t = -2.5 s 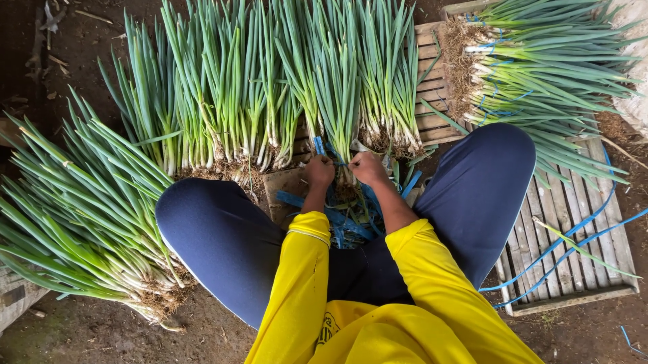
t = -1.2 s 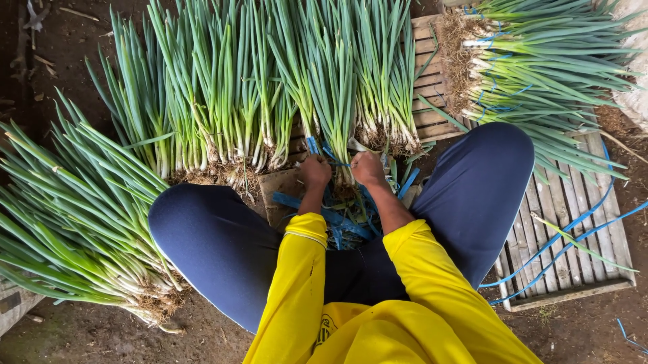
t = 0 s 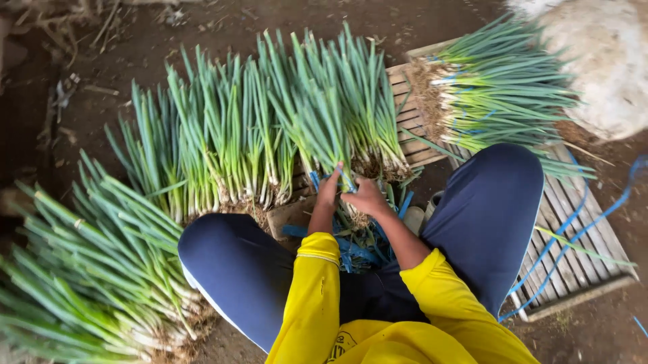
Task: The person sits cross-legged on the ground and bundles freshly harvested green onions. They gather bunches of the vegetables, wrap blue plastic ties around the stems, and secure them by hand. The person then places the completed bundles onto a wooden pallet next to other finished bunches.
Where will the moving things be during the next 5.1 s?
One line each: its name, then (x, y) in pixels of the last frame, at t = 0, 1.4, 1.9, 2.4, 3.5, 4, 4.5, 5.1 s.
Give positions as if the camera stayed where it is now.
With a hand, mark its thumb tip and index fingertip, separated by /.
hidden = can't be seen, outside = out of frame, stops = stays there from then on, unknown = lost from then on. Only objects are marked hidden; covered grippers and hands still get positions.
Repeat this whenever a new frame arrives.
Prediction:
tied bunch of green onions: (322, 126) (441, 91) (385, 86) (370, 89) (396, 100) (381, 112) (480, 106) (517, 116)
left hand: (342, 162)/(331, 179) (382, 157)/(383, 129) (382, 151)/(379, 145) (369, 133)/(385, 144) (387, 145)/(377, 157) (389, 140)/(365, 152) (372, 113)/(369, 113) (376, 121)/(373, 125)
right hand: (330, 196)/(354, 183) (389, 122)/(417, 100) (405, 73)/(412, 70) (417, 108)/(413, 124) (412, 74)/(430, 63) (377, 145)/(378, 142) (462, 107)/(449, 125) (506, 112)/(501, 131)

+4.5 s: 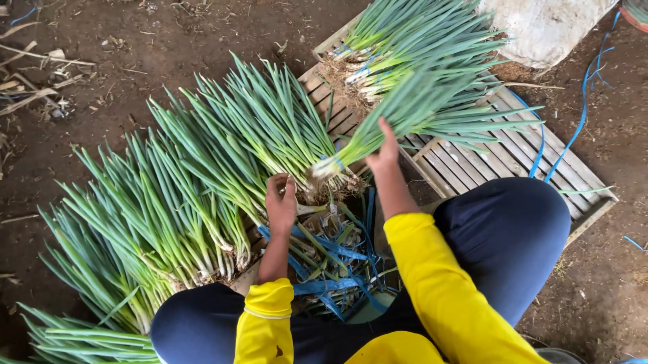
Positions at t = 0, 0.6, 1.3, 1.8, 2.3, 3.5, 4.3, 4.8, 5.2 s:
tied bunch of green onions: (405, 109) (451, 93) hidden hidden hidden hidden hidden hidden hidden
thin blue plastic tie: hidden hidden hidden hidden hidden hidden (224, 278) (218, 278) (205, 272)
wide blue plastic strip: hidden hidden (307, 276) (307, 276) (307, 276) (261, 273) outside stops
left hand: (288, 179)/(287, 174) (299, 178)/(299, 179) (234, 212)/(230, 201) (157, 266)/(157, 255) (215, 275)/(218, 259) (218, 282)/(219, 265) (235, 284)/(229, 271) (223, 274)/(225, 268) (204, 271)/(206, 264)
right hand: (386, 121)/(383, 134) (437, 95)/(442, 110) (323, 173)/(323, 174) (294, 203)/(293, 200) (292, 273)/(291, 268) (281, 300)/(281, 290) (224, 289)/(232, 283) (217, 291)/(224, 287) (242, 310)/(260, 304)

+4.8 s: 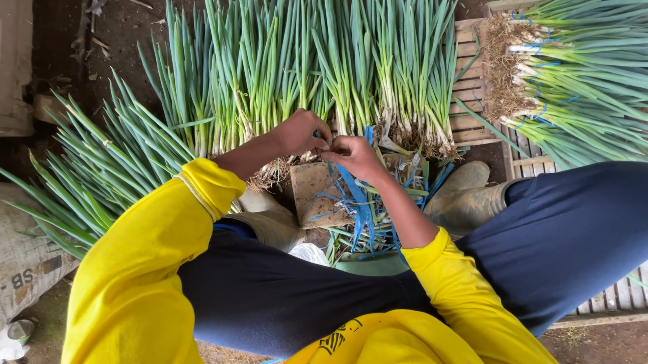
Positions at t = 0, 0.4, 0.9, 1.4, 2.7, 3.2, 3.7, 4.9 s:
thin blue plastic tie: (324, 144) (318, 131) (319, 139) (324, 142) (327, 132) (347, 108) (344, 110) (345, 122)
left hand: (327, 144)/(331, 140) (319, 129)/(322, 124) (319, 135)/(323, 131) (323, 140)/(326, 137) (303, 102)/(303, 95) (325, 118)/(326, 117) (336, 131)/(338, 125) (335, 136)/(339, 133)
right hand: (322, 151)/(324, 154) (321, 186)/(335, 192) (344, 161)/(338, 146) (333, 146)/(333, 150) (338, 149)/(333, 144) (339, 132)/(341, 129) (338, 135)/(338, 132) (335, 146)/(336, 143)

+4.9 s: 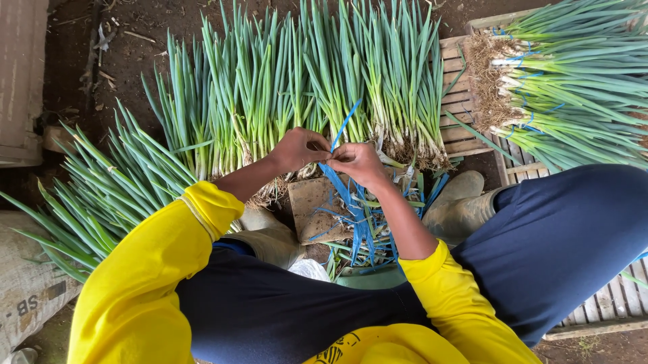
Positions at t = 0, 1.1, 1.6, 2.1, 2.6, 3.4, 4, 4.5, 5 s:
thin blue plastic tie: (335, 140) (325, 138) (329, 135) (324, 135) (337, 135) (338, 142) (346, 141) (357, 138) (387, 135)
left hand: (326, 153)/(330, 150) (330, 153)/(325, 152) (328, 150)/(327, 148) (328, 155)/(322, 151) (330, 160)/(331, 159) (326, 157)/(326, 156) (325, 169)/(326, 167) (322, 171)/(322, 169) (321, 165)/(322, 164)
right hand: (327, 163)/(329, 159) (329, 165)/(332, 158) (329, 162)/(328, 160) (334, 153)/(334, 149) (333, 148)/(333, 149) (343, 139)/(341, 142) (351, 132)/(354, 131) (381, 118)/(381, 114) (431, 113)/(433, 112)

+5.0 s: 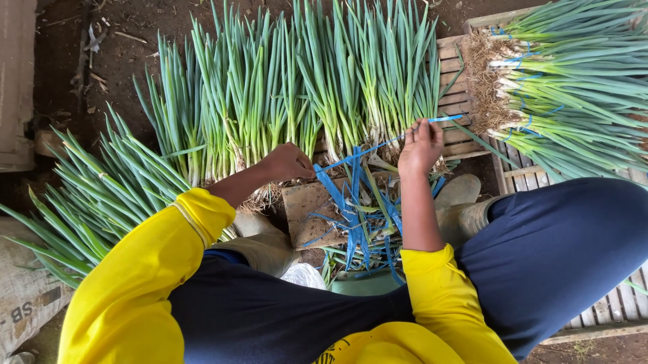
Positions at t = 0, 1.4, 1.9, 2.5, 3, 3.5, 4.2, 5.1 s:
thin blue plastic tie: (380, 145) (321, 143) (315, 148) (316, 147) (301, 127) (315, 144) (313, 142) (324, 155)
left hand: (313, 175)/(314, 174) (319, 150)/(322, 149) (315, 141)/(316, 142) (319, 158)/(319, 158) (308, 136)/(305, 138) (315, 158)/(314, 158) (314, 158)/(315, 155) (317, 170)/(321, 164)
right hand: (425, 121)/(427, 120) (317, 165)/(318, 164) (314, 176)/(314, 173) (317, 171)/(317, 169) (317, 177)/(316, 175) (316, 173)/(316, 170) (315, 176)/(316, 173) (324, 165)/(323, 162)

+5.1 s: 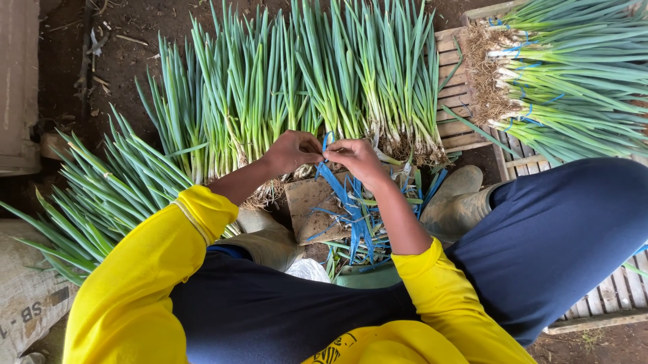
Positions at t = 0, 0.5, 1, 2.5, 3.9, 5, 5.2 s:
right hand: (327, 154)/(325, 152) (323, 156)/(326, 154) (326, 150)/(326, 150) (321, 153)/(325, 153) (420, 118)/(427, 123) (423, 140)/(445, 138) (419, 136)/(441, 136)

